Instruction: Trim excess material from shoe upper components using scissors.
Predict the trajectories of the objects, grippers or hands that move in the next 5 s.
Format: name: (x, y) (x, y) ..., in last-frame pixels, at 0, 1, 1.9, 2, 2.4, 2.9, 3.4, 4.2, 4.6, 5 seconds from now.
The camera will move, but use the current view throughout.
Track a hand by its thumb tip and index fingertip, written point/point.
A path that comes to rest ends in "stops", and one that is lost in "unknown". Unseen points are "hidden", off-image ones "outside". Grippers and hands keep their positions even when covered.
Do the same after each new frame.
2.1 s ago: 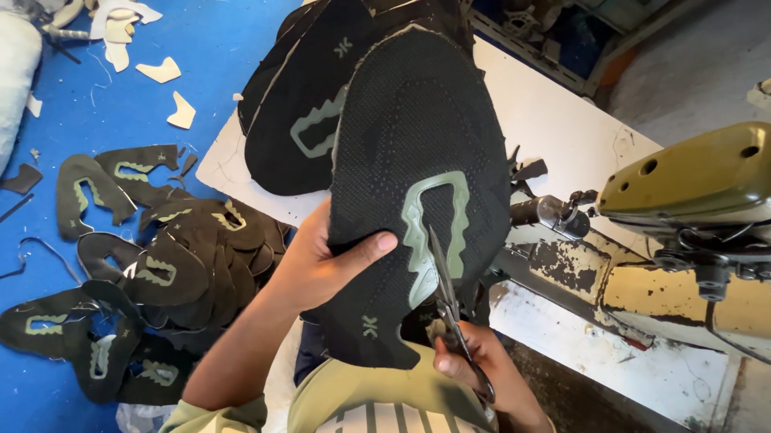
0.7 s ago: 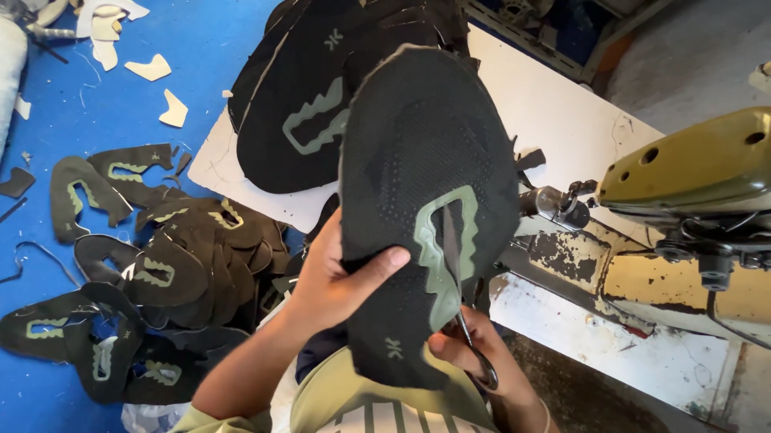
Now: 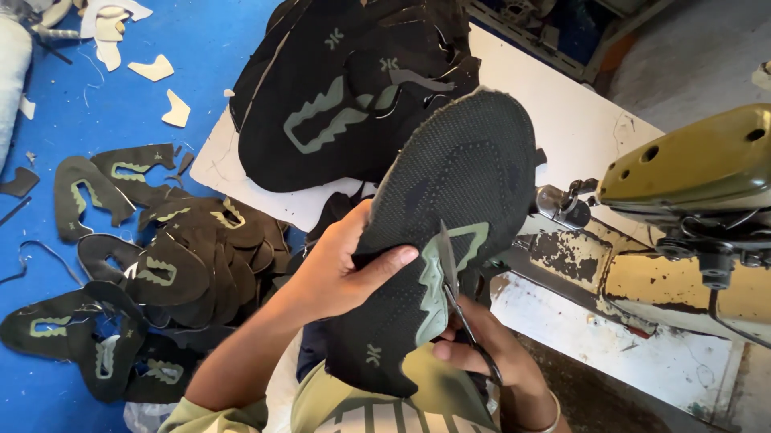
metal scissors with black handles: (457, 306) (461, 294) (453, 288) (452, 282) (463, 256) (466, 229) (459, 225) (462, 229) (454, 256) (453, 249)
black shoe upper with green eyestay: (440, 238) (441, 238) (431, 238) (425, 233) (442, 233) (447, 227) (433, 226) (441, 230) (436, 255) (439, 248)
left hand: (409, 253)/(411, 214) (414, 244)/(413, 211) (402, 239)/(401, 202) (402, 238)/(398, 195) (420, 243)/(417, 182) (410, 241)/(416, 199) (414, 246)/(412, 211) (395, 254)/(384, 189) (406, 256)/(404, 216) (407, 258)/(405, 218)
right hand: (438, 352)/(428, 315) (447, 341)/(425, 295) (438, 339)/(418, 300) (440, 331)/(422, 304) (468, 330)/(436, 260) (473, 297)/(459, 254) (427, 327)/(416, 295) (440, 325)/(438, 291) (454, 324)/(451, 298) (473, 352)/(468, 326)

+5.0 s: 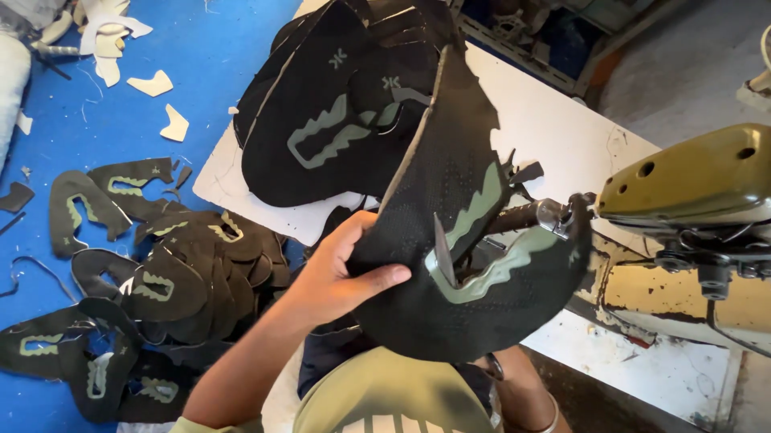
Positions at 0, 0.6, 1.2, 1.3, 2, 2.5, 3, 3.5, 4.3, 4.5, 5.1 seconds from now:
metal scissors with black handles: (447, 262) (450, 262) (443, 257) (443, 252) (439, 257) (442, 279) (449, 275) (452, 297) (455, 282) (456, 280) (457, 273)
black shoe upper with green eyestay: (434, 265) (440, 259) (427, 251) (429, 244) (421, 241) (417, 255) (419, 252) (422, 273) (423, 261) (422, 261) (426, 272)
left hand: (402, 275)/(400, 235) (410, 286)/(414, 231) (412, 288)/(416, 251) (404, 275)/(408, 234) (402, 263)/(403, 231) (410, 277)/(413, 249) (397, 260)/(401, 230) (411, 265)/(407, 240) (399, 255)/(403, 232) (399, 253)/(403, 232) (390, 238)/(393, 226)
right hand: (468, 366)/(463, 340) (489, 392)/(480, 367) (488, 389)/(477, 362) (489, 390)/(478, 362) (463, 334)/(446, 301) (471, 331)/(458, 309) (471, 347)/(461, 330) (496, 413)/(484, 394) outside unknown

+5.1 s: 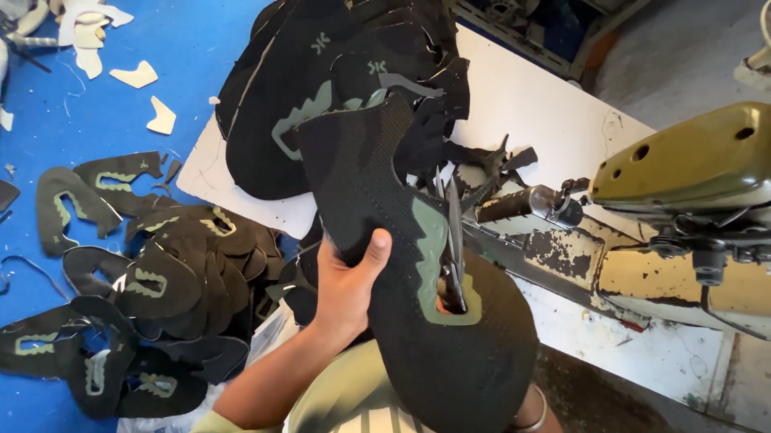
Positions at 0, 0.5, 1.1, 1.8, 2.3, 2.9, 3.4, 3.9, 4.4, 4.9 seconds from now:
metal scissors with black handles: (454, 267) (451, 253) (455, 258) (448, 248) (441, 256) (427, 280) (425, 284) (486, 273) (504, 246) (452, 276)
black shoe upper with green eyestay: (419, 277) (421, 281) (416, 282) (401, 281) (388, 282) (109, 308) (93, 369) stops
black shoe upper with green eyestay: (289, 106) (289, 106) (289, 106) (289, 106) (289, 106) (289, 106) (308, 137) (359, 244) (376, 200) (348, 193)
left hand: (384, 239)/(387, 225) (397, 237)/(396, 222) (396, 227)/(391, 217) (386, 231)/(385, 217) (381, 238)/(379, 219) (83, 310)/outside (285, 182)/(218, 162) (293, 242)/(260, 222) (374, 258)/(368, 226) (375, 254)/(370, 222)
right hand: (477, 416)/(470, 407) (466, 364)/(461, 360) (462, 368)/(460, 369) (469, 362)/(470, 367) (446, 314)/(450, 323) (424, 316)/(432, 330) (420, 324)/(427, 336) (418, 291)/(452, 271) (454, 285)/(457, 284) (429, 357)/(417, 306)

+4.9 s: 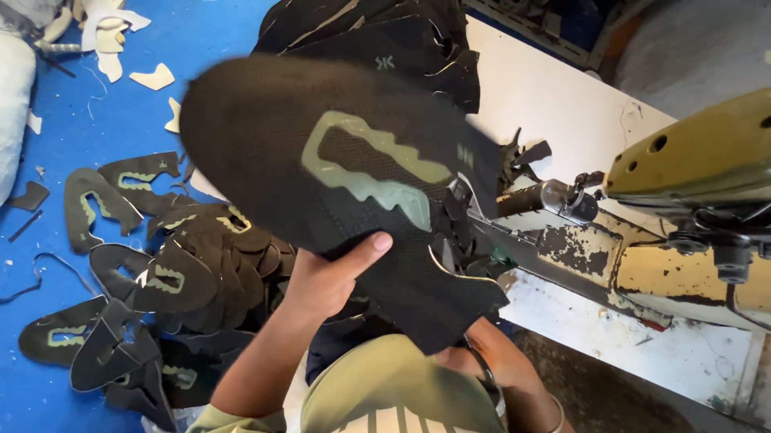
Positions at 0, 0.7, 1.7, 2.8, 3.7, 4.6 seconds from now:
metal scissors with black handles: (463, 267) (461, 253) (448, 257) (454, 260) (447, 309) (444, 298)
black shoe upper with green eyestay: (349, 174) (366, 193) (342, 180) (353, 185) (381, 196) (390, 201)
left hand: (382, 242)/(378, 209) (401, 261)/(401, 238) (377, 245)/(378, 221) (387, 255)/(389, 239) (370, 241)/(373, 219) (370, 232)/(362, 184)
right hand: (438, 348)/(427, 297) (439, 347)/(420, 317) (436, 360)/(435, 311) (425, 348)/(409, 309) (438, 353)/(434, 347) (433, 348)/(452, 360)

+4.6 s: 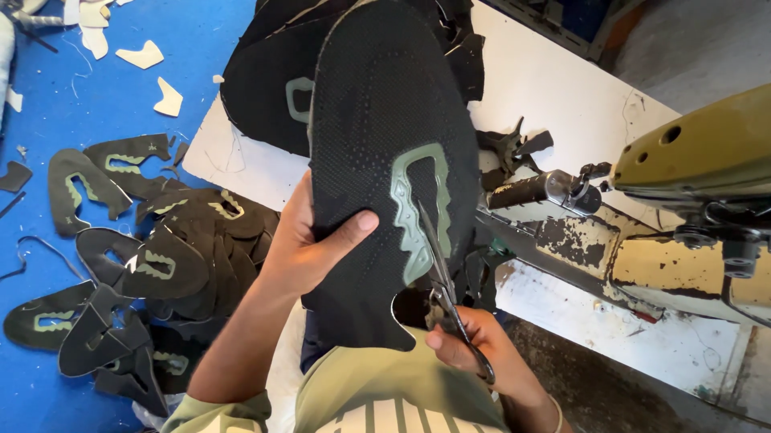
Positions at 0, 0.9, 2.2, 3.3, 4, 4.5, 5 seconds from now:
metal scissors with black handles: (443, 286) (448, 294) (460, 306) (447, 297) (456, 265) (459, 264) (449, 280)
black shoe upper with green eyestay: (395, 186) (414, 211) (424, 222) (417, 225) (422, 209) (425, 217) (424, 236)
left hand: (370, 219)/(361, 169) (386, 244)/(389, 197) (401, 262)/(406, 237) (394, 251)/(397, 207) (401, 238)/(395, 186) (405, 239)/(400, 184) (402, 238)/(400, 190)
right hand: (433, 336)/(451, 348) (480, 356)/(437, 343) (432, 344)/(412, 314) (436, 348)/(439, 336) (438, 330)/(411, 288) (448, 335)/(409, 285) (440, 344)/(421, 283)

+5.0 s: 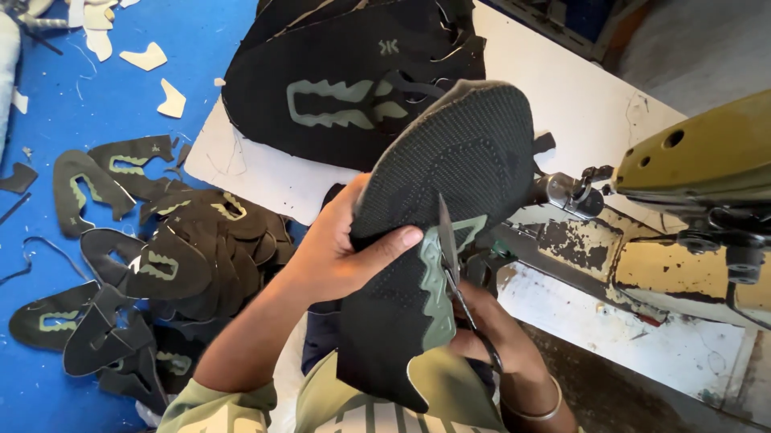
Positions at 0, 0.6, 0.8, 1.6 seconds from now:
metal scissors with black handles: (453, 279) (467, 267) (471, 246) (458, 250)
black shoe upper with green eyestay: (430, 235) (442, 224) (448, 221) (441, 238)
left hand: (409, 236)/(407, 189) (406, 229)/(409, 175) (415, 235)/(413, 205) (392, 251)/(400, 189)
right hand: (443, 342)/(425, 282) (468, 324)/(442, 273) (483, 307)/(468, 258) (473, 354)/(469, 334)

